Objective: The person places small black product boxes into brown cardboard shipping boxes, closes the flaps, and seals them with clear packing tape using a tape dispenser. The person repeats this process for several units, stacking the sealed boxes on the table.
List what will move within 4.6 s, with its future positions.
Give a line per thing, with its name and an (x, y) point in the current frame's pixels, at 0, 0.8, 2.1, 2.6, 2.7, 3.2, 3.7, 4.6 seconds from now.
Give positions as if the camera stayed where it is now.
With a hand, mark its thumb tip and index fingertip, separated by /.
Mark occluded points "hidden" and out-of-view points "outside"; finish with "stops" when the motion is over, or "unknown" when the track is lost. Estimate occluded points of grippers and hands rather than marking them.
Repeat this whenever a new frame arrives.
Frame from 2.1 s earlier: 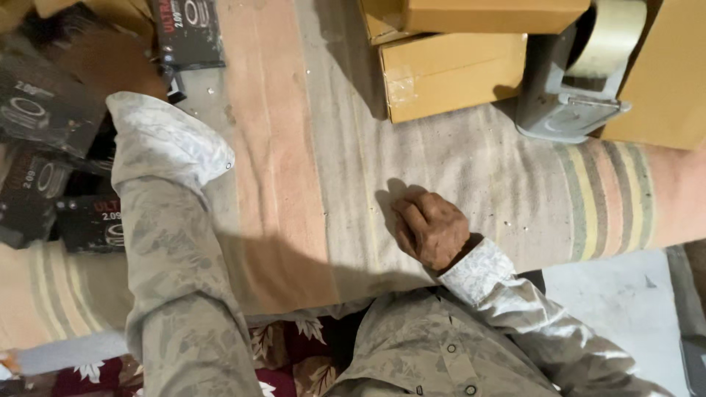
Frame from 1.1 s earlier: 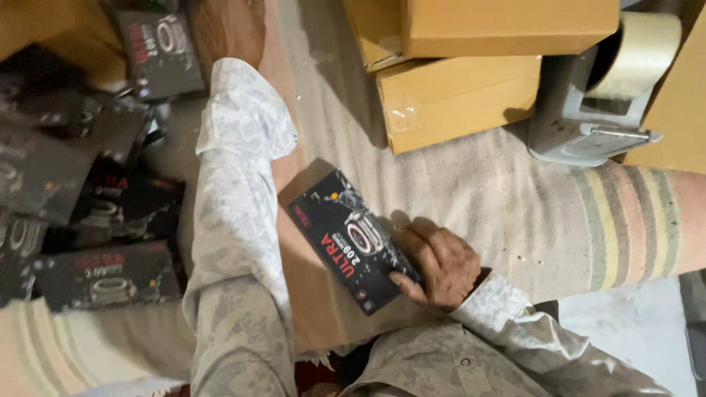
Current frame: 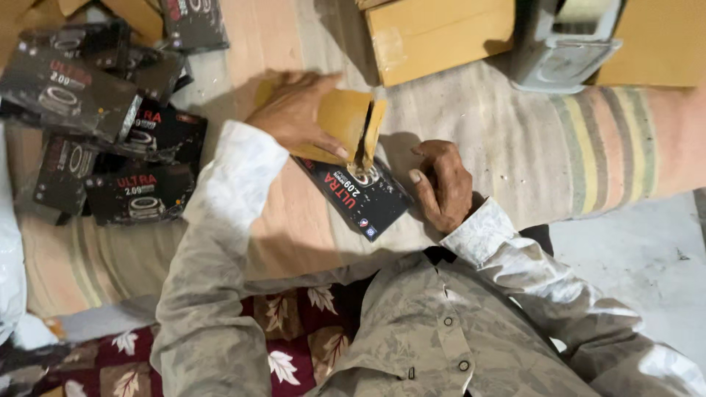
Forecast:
black ULTRA product box: (355, 193) (355, 193) (455, 64) (421, 74) (392, 94) (346, 148) (349, 150) hidden
brown cardboard shipping box: (329, 124) (387, 131) (286, 151) (341, 133) (350, 160) (350, 144) (352, 152) (338, 144)
left hand: (340, 155)/(338, 70) (399, 165)/(357, 123) (229, 215)/(251, 142) (280, 159)/(303, 127) (277, 157)/(298, 146) (280, 171)/(278, 138) (290, 177)/(276, 130) (373, 157)/(303, 140)
right hand: (417, 172)/(420, 149) (425, 127)/(433, 110) (461, 81)/(459, 77) (410, 115)/(416, 65) (395, 137)/(397, 97) (380, 160)/(406, 112) (402, 139)/(406, 104) (386, 157)/(366, 139)

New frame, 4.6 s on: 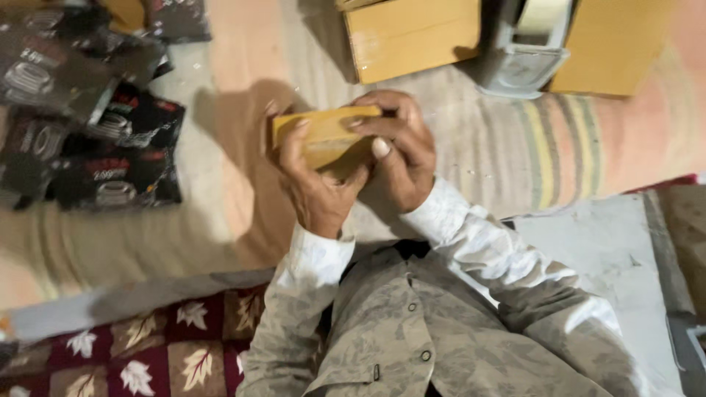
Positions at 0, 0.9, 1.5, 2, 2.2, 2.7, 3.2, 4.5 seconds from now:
brown cardboard shipping box: (329, 138) (359, 131) (359, 131) (359, 131) (359, 131) (390, 132) (398, 123) (341, 141)
strip of clear packing tape: hidden hidden (523, 55) (522, 87) (519, 95) (509, 153) (512, 166) (393, 69)
left hand: (364, 146)/(297, 125) (482, 112)/(480, 97) (460, 112)/(485, 93) (508, 78)/(486, 97) (513, 86)/(485, 103) (419, 139)/(426, 67) (409, 133)/(406, 37) (323, 142)/(328, 112)
right hand: (377, 142)/(358, 127) (538, 48)/(574, 17) (534, 48)/(567, 34) (518, 93)/(539, 92) (516, 96)/(541, 90) (522, 154)/(538, 130) (525, 166)/(548, 125) (384, 109)/(440, 31)

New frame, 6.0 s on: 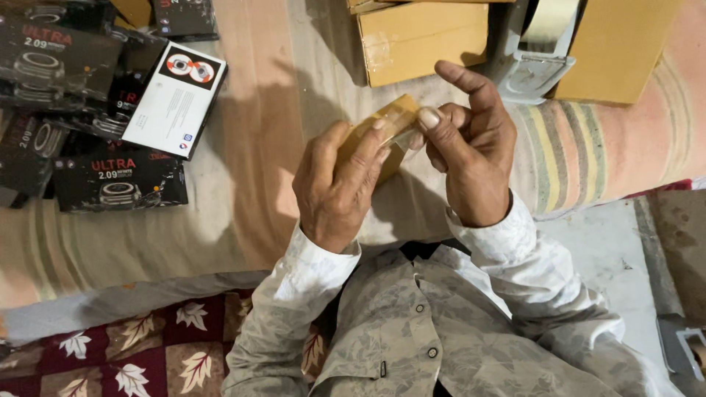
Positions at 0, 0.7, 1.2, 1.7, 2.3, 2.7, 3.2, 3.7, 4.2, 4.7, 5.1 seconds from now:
brown cardboard shipping box: (381, 138) (386, 137) (385, 136) (385, 131) (339, 139) (366, 162) (365, 143) (365, 139) (366, 142) (366, 137) (360, 128)
strip of clear packing tape: (402, 130) (394, 138) (398, 146) (386, 150) hidden hidden hidden hidden hidden hidden hidden
left hand: (380, 154)/(377, 126) (384, 154)/(348, 144) (379, 164)/(388, 132) (372, 160)/(372, 115) (316, 116)/(296, 110) (326, 147)/(295, 119) (342, 111)/(321, 103) (359, 111)/(331, 113) (360, 113)/(349, 115) (368, 193)/(348, 132) (358, 146)/(332, 119)
right hand: (427, 111)/(442, 69) (404, 127)/(420, 87) (402, 132)/(426, 89) (394, 143)/(411, 86) (376, 180)/(382, 149) (421, 123)/(427, 116) (366, 125)/(405, 98) (379, 107)/(404, 101) (377, 112)/(389, 105) (380, 194)/(382, 126) (389, 137)/(406, 106)

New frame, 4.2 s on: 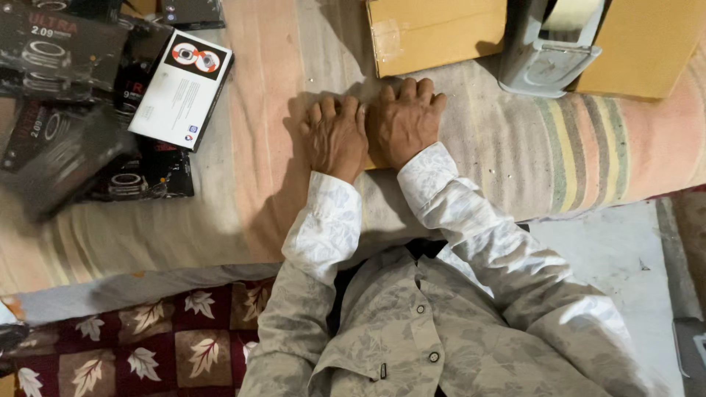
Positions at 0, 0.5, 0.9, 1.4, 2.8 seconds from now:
brown cardboard shipping box: (370, 138) (368, 134) (362, 124) (369, 163) (369, 182)
left hand: (362, 108)/(352, 110) (371, 191)/(351, 129) (360, 144)/(333, 116) (361, 162)/(337, 128) (350, 171)/(314, 147)
right hand: (381, 108)/(393, 99) (382, 193)/(385, 123) (393, 134)/(410, 102) (383, 143)/(392, 121) (404, 176)/(420, 148)

